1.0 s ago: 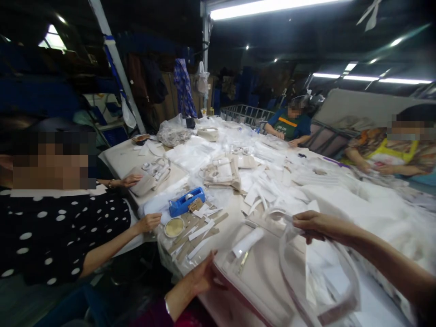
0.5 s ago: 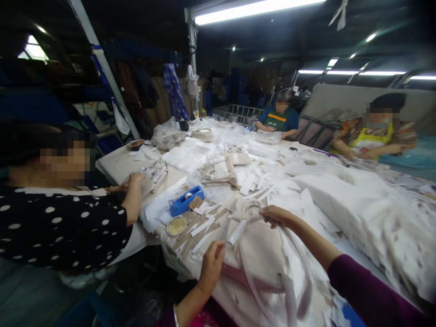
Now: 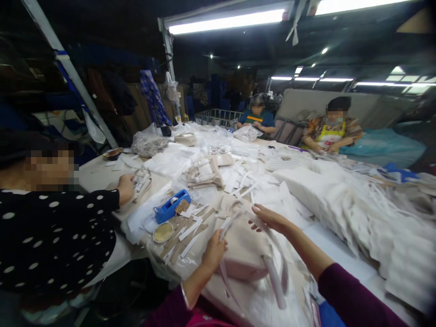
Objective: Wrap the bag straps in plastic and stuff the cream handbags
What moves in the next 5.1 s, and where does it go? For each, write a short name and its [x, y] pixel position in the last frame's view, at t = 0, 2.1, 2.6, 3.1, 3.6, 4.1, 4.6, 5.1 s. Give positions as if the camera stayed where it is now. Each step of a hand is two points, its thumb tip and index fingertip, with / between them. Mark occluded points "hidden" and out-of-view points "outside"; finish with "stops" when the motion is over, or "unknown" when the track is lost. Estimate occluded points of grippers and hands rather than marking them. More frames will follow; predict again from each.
cream handbag with plastic-wrapped straps: [244, 243] [236, 237] [236, 245] [250, 227] [250, 241] [250, 242] [256, 239] [250, 241]
left hand: [227, 241]/[225, 233] [220, 221]/[218, 224] [218, 215]/[219, 215] [241, 194]/[245, 198] [246, 234]/[246, 232] [239, 238]/[245, 242] [228, 245]/[226, 258] [218, 261]/[218, 264]
right hand: [252, 209]/[251, 210] [268, 247]/[267, 244] [280, 248]/[286, 247] [231, 218]/[225, 220] [254, 192]/[259, 194] [249, 198]/[246, 205] [229, 218]/[225, 224] [236, 194]/[234, 201]

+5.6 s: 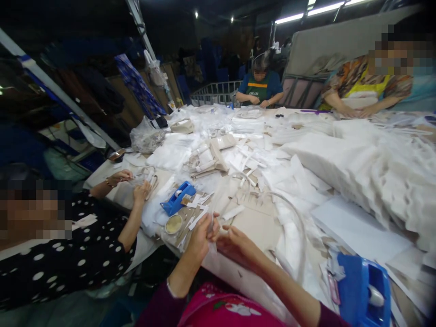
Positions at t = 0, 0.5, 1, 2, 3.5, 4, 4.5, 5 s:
cream handbag with plastic-wrapped straps: [251, 227] [252, 232] [245, 229] [248, 225] hidden hidden [250, 224] [234, 237]
white foam sheet: hidden hidden hidden hidden [405, 180] [384, 174] [360, 167] [254, 212]
left hand: [212, 215]/[217, 217] [229, 206]/[232, 208] [220, 193]/[221, 192] [222, 191]/[223, 188] unknown
right hand: [228, 231]/[222, 228] [220, 273]/[215, 269] [221, 262]/[218, 255] [212, 234]/[210, 225] unknown

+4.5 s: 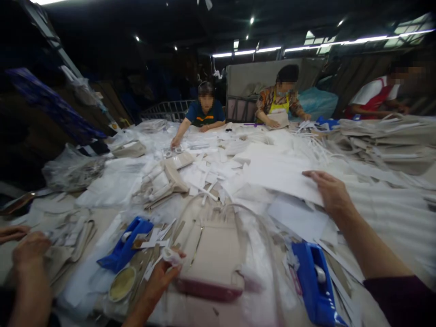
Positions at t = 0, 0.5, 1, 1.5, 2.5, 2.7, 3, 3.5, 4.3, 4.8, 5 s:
cream handbag with plastic-wrapped straps: [213, 254] [195, 281] [207, 266] [208, 258] [206, 261] [206, 261] [211, 259] [213, 258] [205, 263] stops
white foam sheet: [283, 174] [216, 237] [215, 245] [211, 246] [209, 246] [208, 246] [212, 246] [212, 246] [211, 245] [214, 247] [214, 247]
left hand: [180, 268]/[181, 259] [169, 289]/[174, 279] [177, 271]/[180, 262] [189, 252]/[189, 252] [217, 230]/[223, 238] [218, 239]/[222, 238] [220, 243]/[224, 232] [220, 241]/[223, 231] [215, 242]/[220, 233] [204, 218]/[206, 207] [211, 215]/[217, 206]
right hand: [303, 183]/[299, 178] [228, 216]/[227, 206] [219, 221]/[212, 216] [214, 226]/[208, 217] [197, 261]/[196, 247] [208, 264]/[203, 254] [245, 267]/[241, 264] [274, 260]/[275, 255] [237, 259]/[239, 251] [241, 239]/[241, 222] [261, 218]/[256, 213]

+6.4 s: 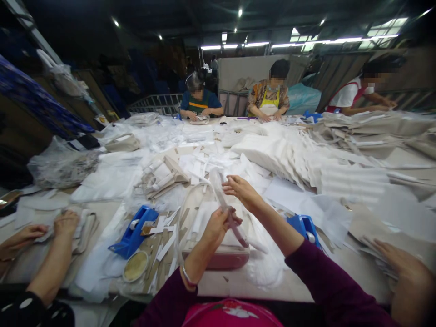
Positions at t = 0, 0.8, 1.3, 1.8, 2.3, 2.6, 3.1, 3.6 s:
cream handbag with plastic-wrapped straps: [218, 233] [219, 243] [226, 245] [231, 241] [228, 241] [228, 237] stops
left hand: [231, 209]/[234, 211] [220, 222]/[227, 220] [223, 227]/[224, 227] [223, 227]/[222, 217] [216, 227]/[217, 221] [222, 224]/[219, 218] [228, 222]/[225, 212] [228, 209]/[230, 205]
right hand: [228, 180]/[226, 181] [237, 260]/[229, 254] [246, 247]/[242, 253] [232, 231]/[225, 228] [225, 225]/[217, 224] [229, 222]/[227, 226] [228, 221]/[232, 226] [229, 229]/[228, 224]

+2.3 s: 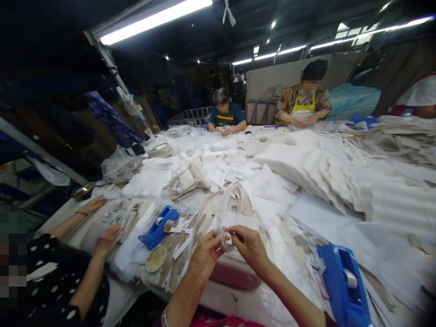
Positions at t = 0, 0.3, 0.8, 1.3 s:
left hand: [222, 235]/[224, 229] [228, 234]/[227, 226] [234, 232]/[233, 222] [235, 220]/[239, 216]
right hand: [233, 235]/[225, 232] [236, 232]/[234, 237] [235, 231]/[239, 238] [235, 240]/[235, 235]

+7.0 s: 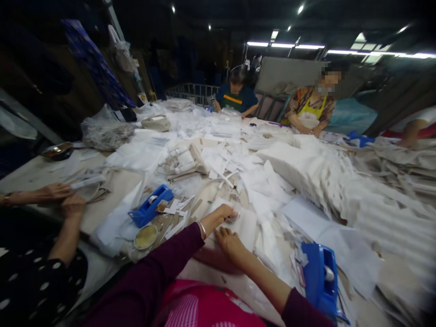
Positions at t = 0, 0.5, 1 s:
cream handbag with plastic-wrapped straps: [226, 234] [225, 237] [220, 223]
white foam sheet: [233, 224] [231, 227] [225, 220]
right hand: [223, 241]/[215, 231] [216, 245]/[212, 242] [212, 238]/[209, 231]

